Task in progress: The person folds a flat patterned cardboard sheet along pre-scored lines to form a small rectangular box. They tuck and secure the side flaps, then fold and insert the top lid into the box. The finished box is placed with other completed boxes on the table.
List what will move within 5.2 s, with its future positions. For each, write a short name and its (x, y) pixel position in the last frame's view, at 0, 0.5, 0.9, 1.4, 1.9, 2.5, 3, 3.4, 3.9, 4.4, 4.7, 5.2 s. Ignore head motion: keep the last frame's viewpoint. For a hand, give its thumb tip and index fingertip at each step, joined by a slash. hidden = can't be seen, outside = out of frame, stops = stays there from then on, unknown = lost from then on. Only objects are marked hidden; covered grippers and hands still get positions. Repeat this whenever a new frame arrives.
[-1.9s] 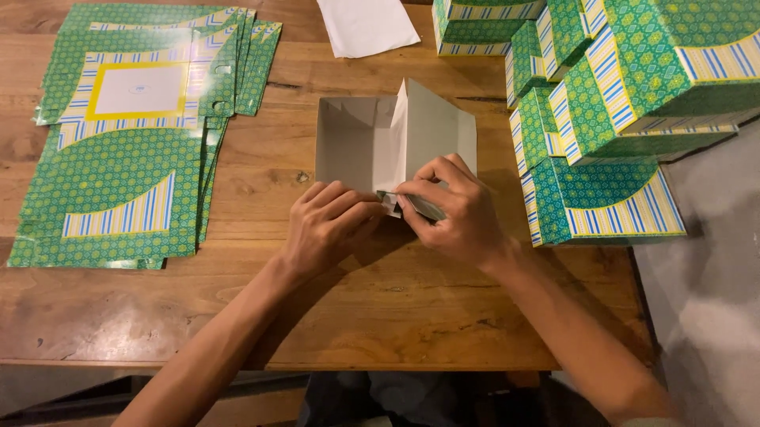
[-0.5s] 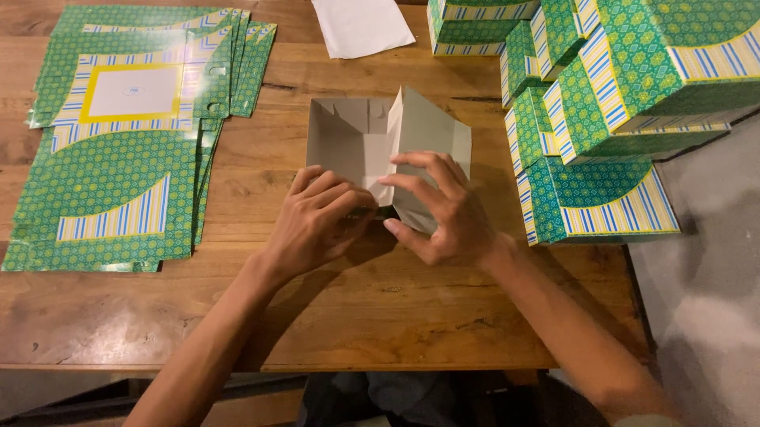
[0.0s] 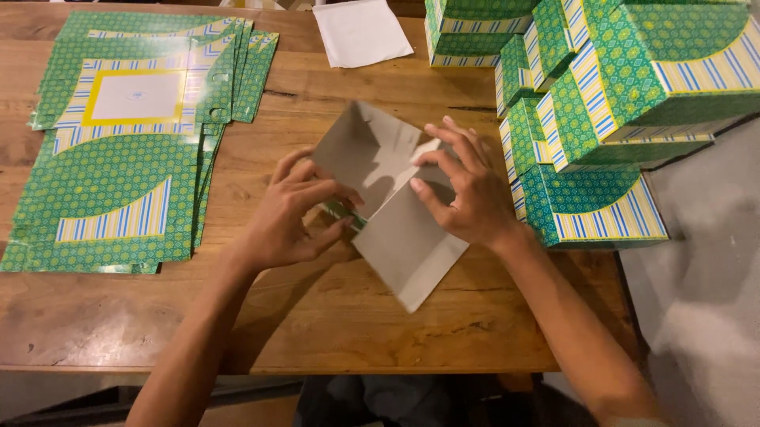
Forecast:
green patterned cardboard box: (389, 196) (370, 206) (367, 201) (353, 170) (378, 145) (372, 145) (371, 144) (370, 147) (361, 153) (360, 157) stops
left hand: (353, 217)/(353, 199) (319, 171)/(317, 142) (400, 251)/(393, 209) (386, 248)/(383, 232) (352, 197)/(356, 195) (354, 201)/(359, 200) (350, 194)/(351, 189) (342, 188)/(340, 183) (362, 202)/(370, 197) (370, 207)/(374, 206) stops
right hand: (413, 179)/(417, 164) (442, 179)/(413, 177) (426, 198)/(423, 188) (413, 205)/(413, 196) (419, 191)/(421, 190) (417, 198)/(417, 196) (414, 211)/(415, 212) (414, 211)/(415, 214) (386, 225)/(389, 224) (380, 228)/(384, 232) (383, 221)/(391, 227) (386, 213)/(394, 224)

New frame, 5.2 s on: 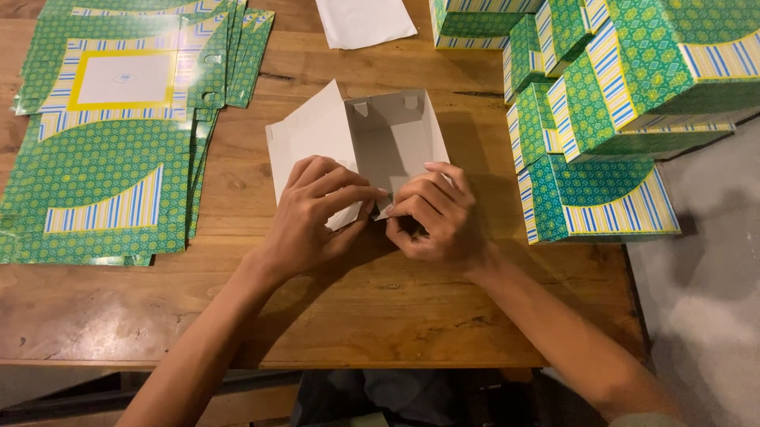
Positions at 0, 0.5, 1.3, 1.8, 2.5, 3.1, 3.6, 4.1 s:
green patterned cardboard box: (361, 148) (362, 147) (364, 150) (379, 174) (387, 189) (386, 167) (387, 151) (352, 197)
left hand: (371, 204)/(375, 201) (380, 222)/(381, 200) (370, 216)/(373, 204) (342, 209)/(337, 215) (321, 187)/(327, 204) (310, 173)/(329, 162) (322, 160)/(327, 138) (392, 237)/(365, 223)
right hand: (388, 205)/(396, 217) (387, 205)/(392, 199) (386, 210)/(394, 208) (456, 138)/(456, 118) (447, 145)/(456, 124) (449, 147)/(474, 105) (453, 144)/(466, 124) (417, 208)/(422, 188)

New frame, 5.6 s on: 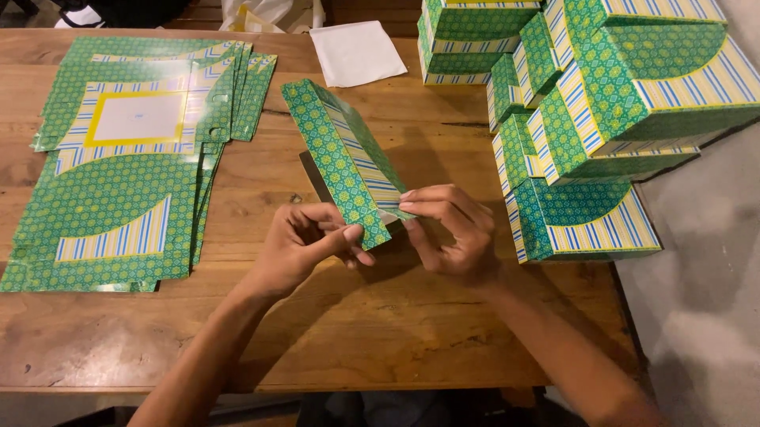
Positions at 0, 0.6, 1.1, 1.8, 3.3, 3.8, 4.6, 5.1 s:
green patterned cardboard box: (350, 172) (355, 167) (341, 172) (335, 174) (373, 188) (379, 185) (404, 189) (400, 180)
left hand: (362, 230)/(349, 249) (364, 220)/(362, 210) (376, 232)/(371, 227) (379, 232)/(369, 226) unknown
right hand: (405, 214)/(401, 210) (405, 213)/(402, 208) (394, 223)/(402, 217) (390, 228)/(393, 221) (451, 170)/(463, 161) (460, 160)/(472, 152) (481, 151)/(486, 144) (426, 207)/(422, 201)

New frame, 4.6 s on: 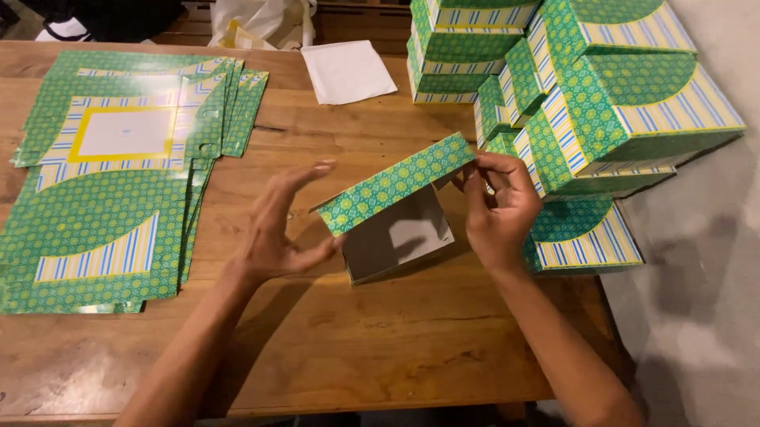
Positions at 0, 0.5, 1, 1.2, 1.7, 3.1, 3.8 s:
green patterned cardboard box: (394, 208) (391, 199) (411, 188) (409, 187) (408, 195) (384, 202) (358, 221)
left hand: (344, 235)/(328, 171) (322, 202)/(339, 183) (357, 229)/(372, 213) (363, 233)/(368, 227) (371, 240)/(372, 235) (321, 196)/(317, 201) (334, 188)/(304, 158)
right hand: (469, 172)/(474, 165) (417, 228)/(413, 221) (406, 229)/(417, 218) (408, 218)/(417, 215) (391, 234)/(398, 230) (415, 246)/(399, 237) (430, 205)/(441, 159)

